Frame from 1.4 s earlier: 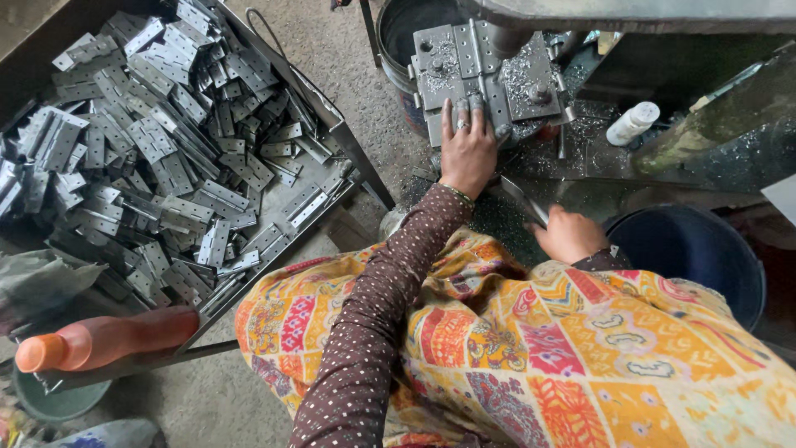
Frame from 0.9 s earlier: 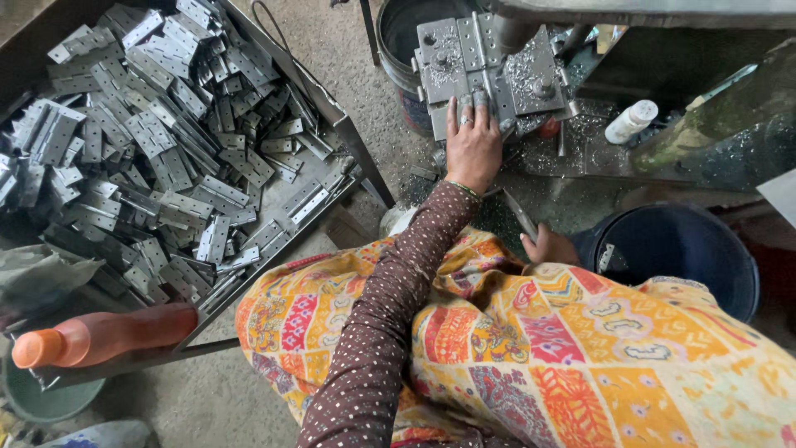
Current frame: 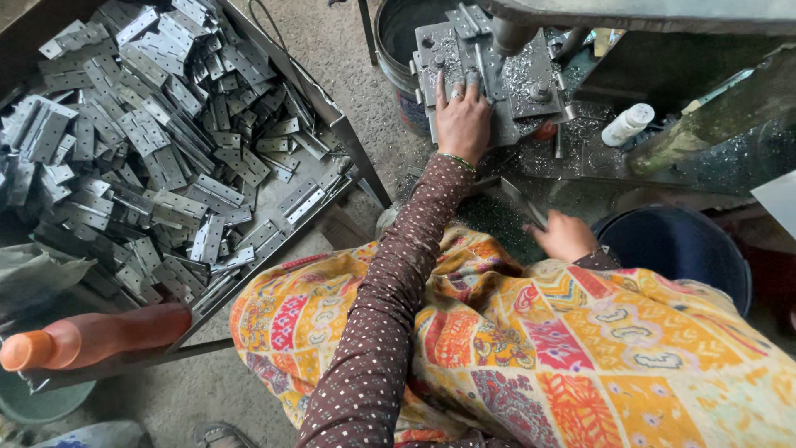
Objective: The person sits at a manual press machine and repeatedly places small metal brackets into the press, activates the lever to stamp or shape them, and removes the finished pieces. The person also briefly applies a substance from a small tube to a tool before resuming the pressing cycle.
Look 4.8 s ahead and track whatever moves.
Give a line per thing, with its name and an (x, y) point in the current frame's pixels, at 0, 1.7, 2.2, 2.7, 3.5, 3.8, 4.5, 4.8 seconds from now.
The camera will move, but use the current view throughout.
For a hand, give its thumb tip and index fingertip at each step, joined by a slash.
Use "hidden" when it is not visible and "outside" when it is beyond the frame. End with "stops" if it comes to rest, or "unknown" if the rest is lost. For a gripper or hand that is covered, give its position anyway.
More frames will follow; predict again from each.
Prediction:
steel hinge with holes: (480, 70) (490, 123) (489, 120) (480, 90) (479, 87) (481, 88) (483, 73) (485, 64)
left hand: (484, 107)/(478, 96) (492, 130)/(485, 110) (468, 127)/(464, 105) (485, 128)/(479, 107) (480, 120)/(476, 97) (481, 123)/(478, 105) (480, 105)/(479, 85) (487, 99)/(481, 79)
right hand: (526, 232)/(549, 231) (524, 226)/(545, 223) (517, 226)/(543, 227) (522, 222)/(549, 221) (516, 225)/(532, 225) (515, 226)/(531, 226) (522, 227)/(544, 227) (519, 232)/(536, 233)

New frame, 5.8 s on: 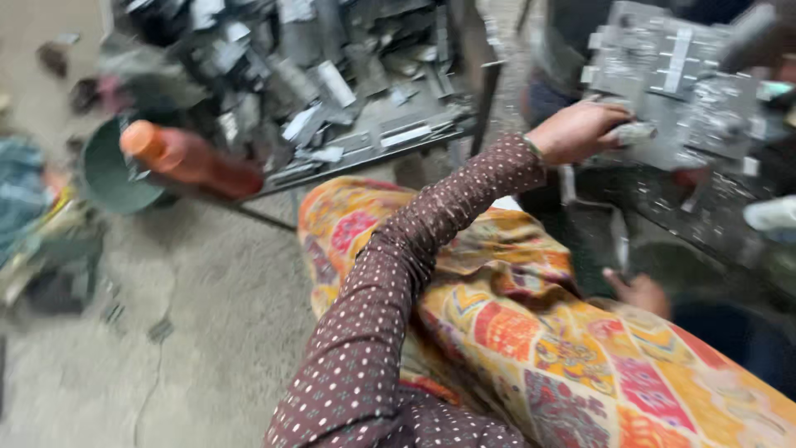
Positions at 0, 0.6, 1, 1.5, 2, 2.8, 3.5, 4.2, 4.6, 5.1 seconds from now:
metal press lever handle: (619, 239) (638, 246) (631, 240) (624, 245) (625, 246) (620, 242) (629, 238) (619, 245) (606, 247) (622, 240)
steel hinge with holes: hidden hidden (292, 100) (471, 80) (474, 58) (537, 90) (665, 131) (674, 108) (676, 108) (679, 93)
left hand: (613, 132)/(623, 112) (312, 123)/(311, 121) (318, 118)/(319, 115) (451, 90)/(445, 57) (458, 74)/(452, 57) (513, 95)/(507, 77) (651, 173)/(651, 153) (653, 143)/(656, 129) (654, 145)/(656, 130) (657, 131)/(652, 128)
right hand: (600, 269)/(619, 295) (622, 275)/(644, 296) (618, 269)/(637, 282) (614, 268)/(634, 279) (612, 269)/(630, 281) (609, 267)/(628, 278) (622, 268)/(648, 276) (611, 269)/(627, 275) (600, 265)/(618, 272) (612, 266)/(634, 277)

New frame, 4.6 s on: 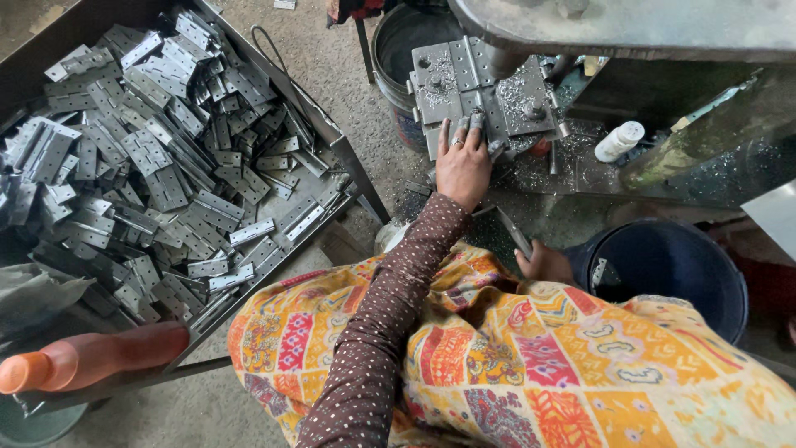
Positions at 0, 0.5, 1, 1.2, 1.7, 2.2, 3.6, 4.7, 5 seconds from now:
steel hinge with holes: (484, 115) (482, 101) (482, 96) (483, 104) (480, 100) (477, 90) (491, 140) (478, 124) (484, 115)
left hand: (485, 148)/(481, 135) (484, 135)/(481, 133) (484, 133)/(480, 122) (482, 134)/(480, 123) (482, 130)/(479, 124) (479, 131)/(474, 121) (484, 153)/(481, 139) (482, 140)/(471, 115) (487, 137)/(475, 115)

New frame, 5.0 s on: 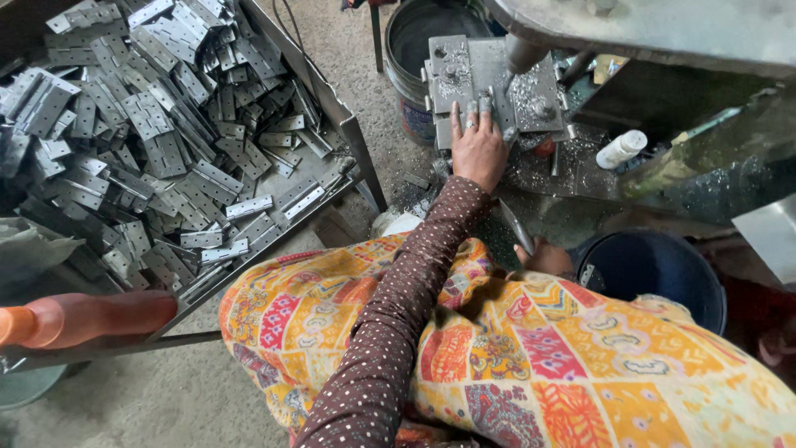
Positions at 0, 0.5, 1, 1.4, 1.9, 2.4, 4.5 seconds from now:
steel hinge with holes: (495, 113) (488, 114) (492, 106) (486, 106) (487, 93) (485, 87) hidden
left hand: (496, 135)/(486, 112) (494, 139)/(482, 116) (488, 136)/(484, 117) (484, 134)/(481, 125) (485, 134)/(483, 124) (482, 119)/(482, 108) unknown
right hand: (515, 249)/(531, 250) (511, 248)/(525, 250) (522, 247)/(540, 245) (510, 250)/(529, 251) (507, 249)/(525, 247) (510, 249)/(530, 250) (394, 391)/(383, 383)

